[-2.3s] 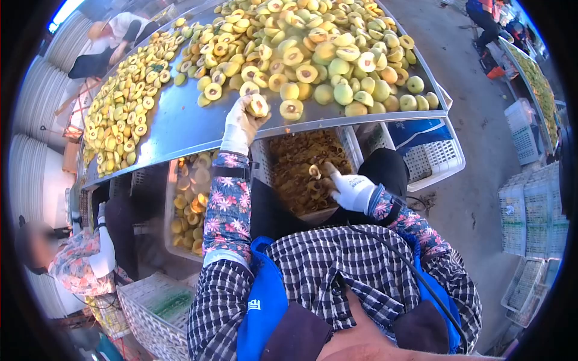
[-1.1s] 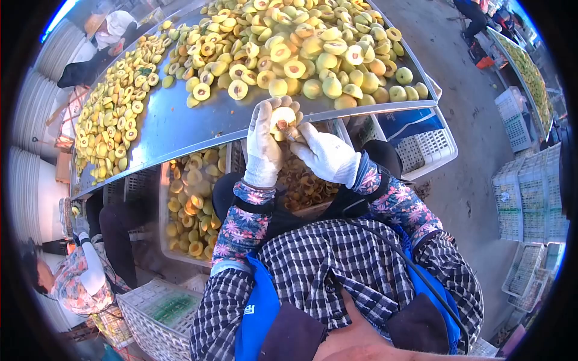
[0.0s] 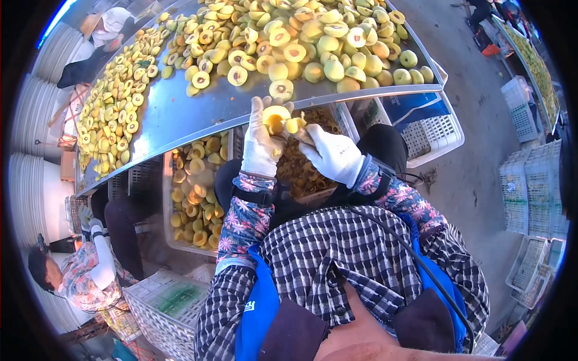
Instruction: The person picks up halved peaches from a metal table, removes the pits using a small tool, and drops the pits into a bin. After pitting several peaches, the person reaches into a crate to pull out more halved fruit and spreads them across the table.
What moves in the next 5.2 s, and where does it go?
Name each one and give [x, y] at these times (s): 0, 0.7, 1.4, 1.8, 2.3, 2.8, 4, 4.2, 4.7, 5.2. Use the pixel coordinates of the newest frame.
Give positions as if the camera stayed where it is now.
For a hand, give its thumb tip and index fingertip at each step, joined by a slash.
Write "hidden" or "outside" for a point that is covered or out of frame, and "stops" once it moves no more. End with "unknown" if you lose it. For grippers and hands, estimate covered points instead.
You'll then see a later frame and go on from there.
small metal pitting tool: [299, 134] [295, 136] [316, 144] [319, 142] [316, 127] [296, 118] [302, 120] [300, 126] stops
yellow peach half: [281, 90] [281, 90] [281, 90] [293, 89] [266, 104] [282, 109] [287, 111] [287, 116] stops
left hand: [254, 99]/[269, 101] [249, 106]/[264, 106] [242, 101]/[231, 94] [297, 92]/[281, 86] [241, 96]/[266, 90] [255, 102]/[280, 93] [262, 100]/[280, 88] [259, 97]/[282, 100] [261, 102]/[280, 104] [261, 103]/[279, 105]
right hand: [303, 148]/[312, 137] [303, 150]/[306, 133] [326, 157]/[325, 139] [327, 156]/[322, 134] [319, 139]/[318, 121] [301, 134]/[307, 120] [308, 132]/[313, 122] [304, 140]/[311, 131] stops

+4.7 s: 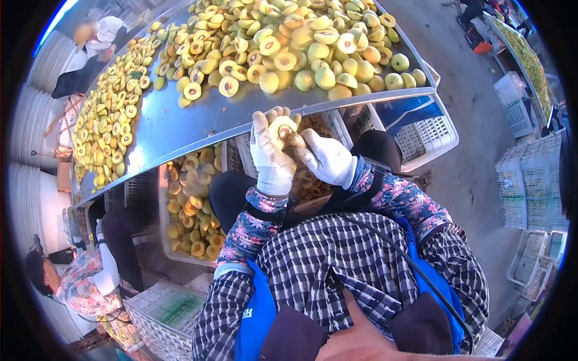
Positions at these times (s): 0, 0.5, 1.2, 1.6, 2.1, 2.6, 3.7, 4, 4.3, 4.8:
small metal pitting tool: [293, 138] [292, 138] [288, 135] [297, 140] [289, 157] [308, 168] [287, 118] [287, 124] [287, 133] [287, 134]
yellow peach half: [283, 131] [281, 131] [281, 124] [295, 125] [289, 141] hidden hidden hidden hidden hidden
yellow peach half: [269, 82] [269, 82] [269, 82] [269, 82] [269, 82] [269, 82] [265, 111] [274, 114] [278, 118] [285, 119]
left hand: [252, 115]/[270, 116] [251, 117]/[270, 117] [258, 114]/[273, 110] [284, 116]/[292, 109] [276, 132]/[285, 125] [202, 157]/[193, 146] [229, 99]/[256, 87] [238, 95]/[263, 96] [249, 100]/[270, 105] [258, 95]/[279, 105]
right hand: [298, 152]/[303, 142] [298, 153]/[304, 143] [295, 143]/[293, 141] [312, 136]/[302, 159] [305, 153]/[295, 176] [316, 173]/[312, 171] [294, 135]/[296, 117] [291, 141]/[299, 127] [291, 149]/[300, 138] [301, 136]/[296, 156]

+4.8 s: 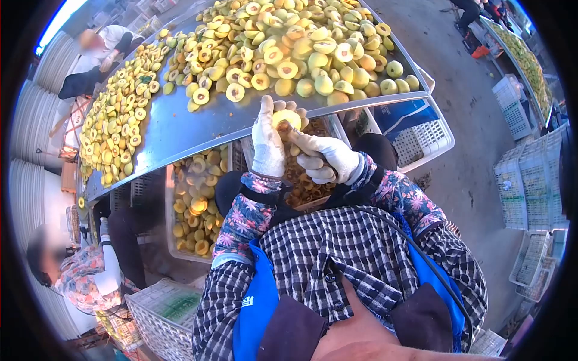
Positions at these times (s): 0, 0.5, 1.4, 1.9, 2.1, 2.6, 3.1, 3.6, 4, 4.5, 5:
small metal pitting tool: [288, 133] [290, 135] [290, 141] [315, 170] [313, 176] [316, 182] [286, 119] [297, 122] [297, 120] [294, 132] [293, 137]
yellow peach half: [284, 87] [284, 87] [284, 87] [284, 87] [284, 87] [285, 89] [266, 113] [281, 116] [282, 114] [288, 121] [292, 128]
left hand: [263, 98]/[281, 108] [276, 99]/[289, 112] [266, 106]/[284, 113] [201, 146]/[195, 140] [236, 119]/[228, 109] [288, 91]/[271, 70] [239, 100]/[265, 92] [257, 101]/[280, 97] [251, 98]/[278, 93] [264, 100]/[281, 104] [286, 101]/[295, 115]
right hand: [300, 134]/[296, 153] [298, 142]/[290, 153] [300, 147]/[295, 163] [320, 179]/[316, 166] [320, 184]/[314, 169] [320, 189]/[316, 176] [290, 135]/[294, 121] [300, 136]/[307, 123] [301, 135]/[308, 123] [298, 145]/[302, 131] [303, 138]/[300, 160]

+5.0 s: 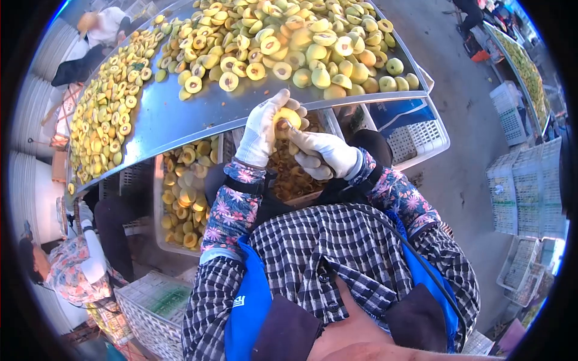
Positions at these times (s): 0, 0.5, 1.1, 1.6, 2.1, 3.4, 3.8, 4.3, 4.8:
small metal pitting tool: [287, 130] [285, 132] [309, 167] [305, 168] [294, 139] [254, 129] [270, 130] [315, 152] [305, 160]
yellow peach half: [256, 71] [256, 71] [256, 71] [252, 67] [239, 83] [229, 134] [251, 129] [271, 126] hidden
left hand: [282, 92]/[291, 106] [284, 96]/[292, 108] [197, 135]/[192, 135] [260, 71]/[253, 58] [235, 79]/[242, 68] [217, 121]/[223, 123] [239, 116]/[248, 117] [265, 113]/[271, 113] [220, 95]/[215, 88]
right hand: [298, 131]/[294, 154] [290, 138]/[289, 154] [311, 175]/[310, 164] [311, 181]/[303, 172] [303, 160]/[299, 148] [260, 128]/[246, 135] [274, 130]/[268, 143] [321, 161]/[320, 162] [312, 172]/[302, 152]

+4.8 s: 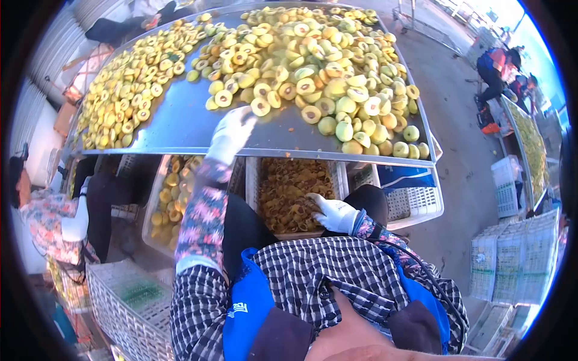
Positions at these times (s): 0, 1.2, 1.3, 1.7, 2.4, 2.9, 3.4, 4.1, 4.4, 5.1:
small metal pitting tool: [312, 202] [304, 172] [308, 172] [312, 174] [313, 205] [329, 193] [324, 152] [322, 165] [325, 168] [331, 173]
yellow peach half: [311, 114] [298, 161] [304, 160] [312, 162] hidden hidden hidden hidden hidden hidden
greenish peach half: [327, 125] [327, 125] [327, 125] [327, 125] [327, 125] [316, 118] [311, 141] [323, 158] [328, 155] [331, 164]
left hand: [252, 121]/[248, 112] [277, 135]/[301, 141] [283, 134]/[303, 145] [294, 136]/[310, 148] [311, 135]/[311, 117] [311, 115]/[318, 108] [289, 120]/[307, 120] [318, 143]/[323, 143] [320, 141]/[324, 143] [329, 148]/[329, 152]
right hand: [315, 215]/[311, 194] [307, 189]/[315, 172] [309, 190]/[315, 173] [324, 181]/[314, 197] [318, 217]/[313, 202] [328, 208]/[328, 189] [322, 168]/[333, 152] [324, 182]/[328, 172] [325, 183]/[322, 176] [336, 179]/[328, 193]

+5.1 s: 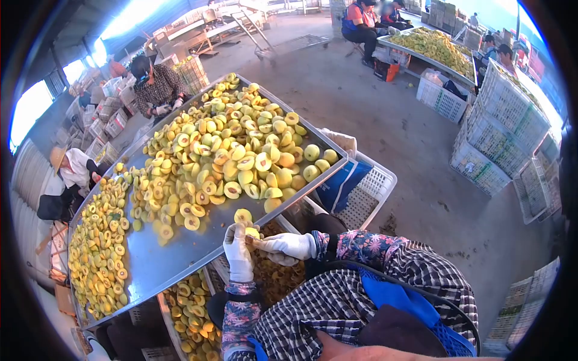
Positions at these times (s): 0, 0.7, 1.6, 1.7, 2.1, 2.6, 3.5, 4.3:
small metal pitting tool: [253, 242] [246, 246] [270, 269] [269, 268] [268, 259] [226, 242] [233, 247] [243, 251]
greenish peach half: [243, 217] [243, 217] [243, 217] [243, 217] [243, 215] [212, 242] [220, 244] [229, 242]
left hand: [239, 225]/[243, 227] [223, 230]/[230, 227] [191, 257]/[181, 254] [211, 238]/[202, 232] [246, 215]/[239, 207] [191, 239]/[201, 226] [199, 243]/[209, 231] [218, 235]/[226, 231]
right hand: [258, 243]/[264, 256] [254, 252]/[249, 256] [281, 276]/[274, 264] [280, 275]/[272, 264] [279, 268]/[271, 257] [237, 251]/[233, 238] [241, 257]/[238, 242] [250, 260]/[249, 247]

